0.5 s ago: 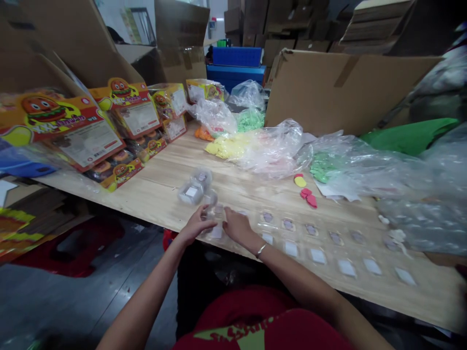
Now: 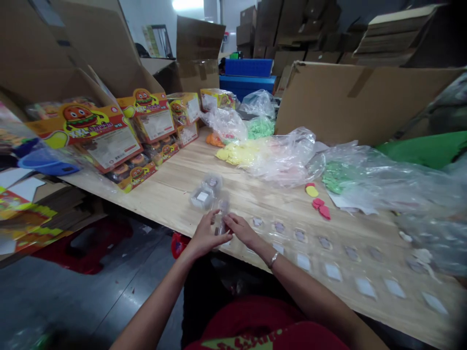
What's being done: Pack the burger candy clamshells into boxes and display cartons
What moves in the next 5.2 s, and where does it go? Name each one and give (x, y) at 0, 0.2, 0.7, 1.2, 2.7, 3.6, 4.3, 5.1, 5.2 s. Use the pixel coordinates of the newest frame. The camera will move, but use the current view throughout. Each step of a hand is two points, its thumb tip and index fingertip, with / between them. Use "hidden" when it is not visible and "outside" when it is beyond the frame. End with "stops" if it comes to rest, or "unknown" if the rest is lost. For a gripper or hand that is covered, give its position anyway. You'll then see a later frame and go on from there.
tall stack of clear clamshells: (207, 192) (207, 192) (207, 192) (207, 192) (207, 192) (205, 166) (195, 172) (204, 171) (205, 171)
thin stack of clear clamshells: (220, 218) (217, 220) (210, 219) (202, 199) (188, 205) hidden hidden hidden hidden
clear labelled clamshell: hidden hidden hidden (199, 218) (202, 223) (188, 215) stops
clear labelled clamshell: hidden hidden hidden hidden hidden hidden hidden (153, 184) (153, 193)
left hand: (229, 235)/(219, 211) (224, 236)/(216, 214) (209, 229)/(205, 210) (204, 210)/(202, 195) (186, 215)/(187, 203) (191, 174)/(188, 170) (196, 171)/(199, 173) (165, 192)/(156, 185) (158, 203)/(149, 192)
right hand: (224, 217)/(224, 228) (219, 219)/(220, 230) (215, 224)/(220, 209) (213, 211)/(213, 199) (199, 222)/(198, 213) (207, 170)/(208, 173) (202, 172)/(205, 172) (214, 177)/(213, 172) (216, 176)/(217, 172)

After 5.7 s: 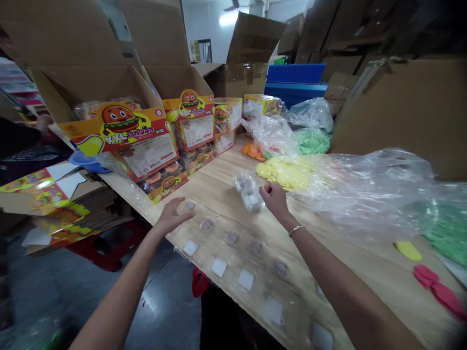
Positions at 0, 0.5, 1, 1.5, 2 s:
tall stack of clear clamshells: (248, 191) (248, 191) (245, 190) (252, 192) (271, 220)
clear labelled clamshell: (184, 211) (183, 215) (183, 215) (186, 213) (185, 223)
clear labelled clamshell: hidden (209, 192) (164, 204) (164, 208) (164, 208)
left hand: (197, 213)/(191, 199) (221, 205)/(196, 185) (176, 211)/(159, 197) (208, 212)/(200, 197) (276, 230)/(274, 223)
right hand: (261, 189)/(264, 194) (218, 219)/(220, 219) (249, 195)/(254, 188) (266, 201)/(262, 202) (275, 254)/(277, 243)

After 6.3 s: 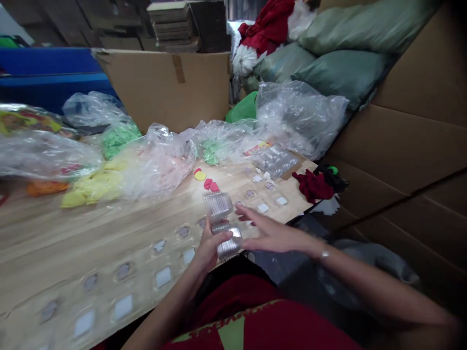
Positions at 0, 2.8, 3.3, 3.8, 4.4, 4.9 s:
tall stack of clear clamshells: (223, 224) (142, 244) (227, 225) (205, 218) (202, 211) (162, 213)
left hand: (230, 233)/(219, 214) (149, 246)/(148, 237) (238, 231)/(222, 212) (210, 220)/(208, 216) (211, 214)/(197, 203) (171, 212)/(163, 208)
right hand: (250, 241)/(241, 203) (263, 178)/(268, 182) (232, 260)/(230, 211) (237, 208)/(232, 194) (208, 226)/(204, 199) (201, 202)/(195, 195)

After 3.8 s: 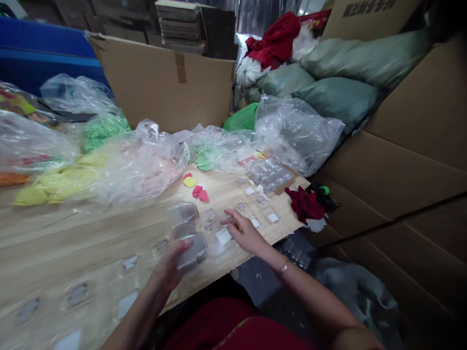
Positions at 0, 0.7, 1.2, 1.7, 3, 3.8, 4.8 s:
tall stack of clear clamshells: (188, 236) (185, 227) (136, 227) (145, 234) outside outside hidden
clear labelled clamshell: hidden hidden hidden hidden outside (8, 266) hidden
left hand: (193, 240)/(192, 232) (195, 232)/(182, 216) (147, 227)/(138, 219) (152, 237)/(144, 226) outside outside outside
right hand: (226, 225)/(222, 208) (190, 246)/(190, 212) (187, 213)/(181, 204) (156, 239)/(161, 228) outside (37, 265)/(19, 270) outside

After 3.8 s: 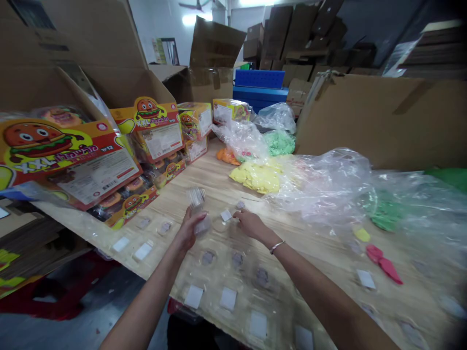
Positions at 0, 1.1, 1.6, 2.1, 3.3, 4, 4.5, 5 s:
tall stack of clear clamshells: (198, 211) hidden (222, 223) (244, 227) (226, 198) (233, 199) (197, 187) (196, 199)
clear labelled clamshell: (232, 211) hidden hidden hidden (241, 211) (224, 209) (212, 207) (213, 203)
clear labelled clamshell: hidden hidden hidden hidden (258, 218) (255, 220) (254, 222) (242, 219)
left hand: (205, 214)/(201, 204) (228, 222)/(220, 208) (235, 223)/(223, 209) (257, 229)/(247, 213) (233, 210)/(220, 189) (240, 208)/(225, 190) (210, 201)/(189, 183) (193, 209)/(197, 194)
right hand: (245, 222)/(235, 217) (218, 201)/(216, 192) (227, 236)/(228, 210) (246, 238)/(250, 203) (261, 228)/(263, 215) (234, 217)/(243, 196) (219, 204)/(220, 197) (215, 207)/(213, 207)

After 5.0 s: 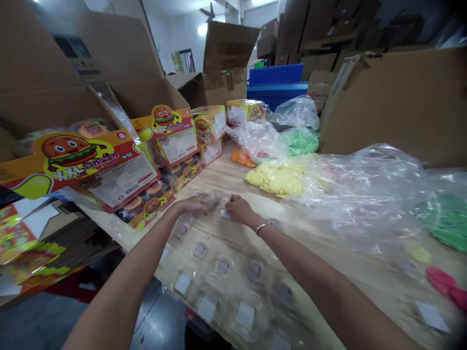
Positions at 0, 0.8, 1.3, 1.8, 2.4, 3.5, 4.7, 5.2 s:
tall stack of clear clamshells: (210, 202) (184, 188) (223, 231) (206, 227) (265, 268) (310, 266) (311, 271) (332, 248)
clear labelled clamshell: (259, 225) (239, 220) (248, 223) (258, 227) (259, 221) stops
clear plastic bag of orange candies: (365, 199) (365, 199) (365, 199) (365, 199) (365, 199) (365, 199) (365, 199) (376, 188)
left hand: (207, 213)/(212, 198) (193, 199)/(180, 181) (235, 236)/(225, 221) (222, 235)/(208, 222) (283, 276)/(260, 250) (343, 308)/(291, 241) (330, 270)/(304, 258) (354, 243)/(340, 244)
right hand: (230, 211)/(228, 211) (237, 222)/(240, 211) (220, 267)/(225, 240) (264, 230)/(261, 232) (273, 302)/(267, 283) (314, 277)/(297, 273) (325, 246)/(328, 252) (339, 214)/(337, 215)

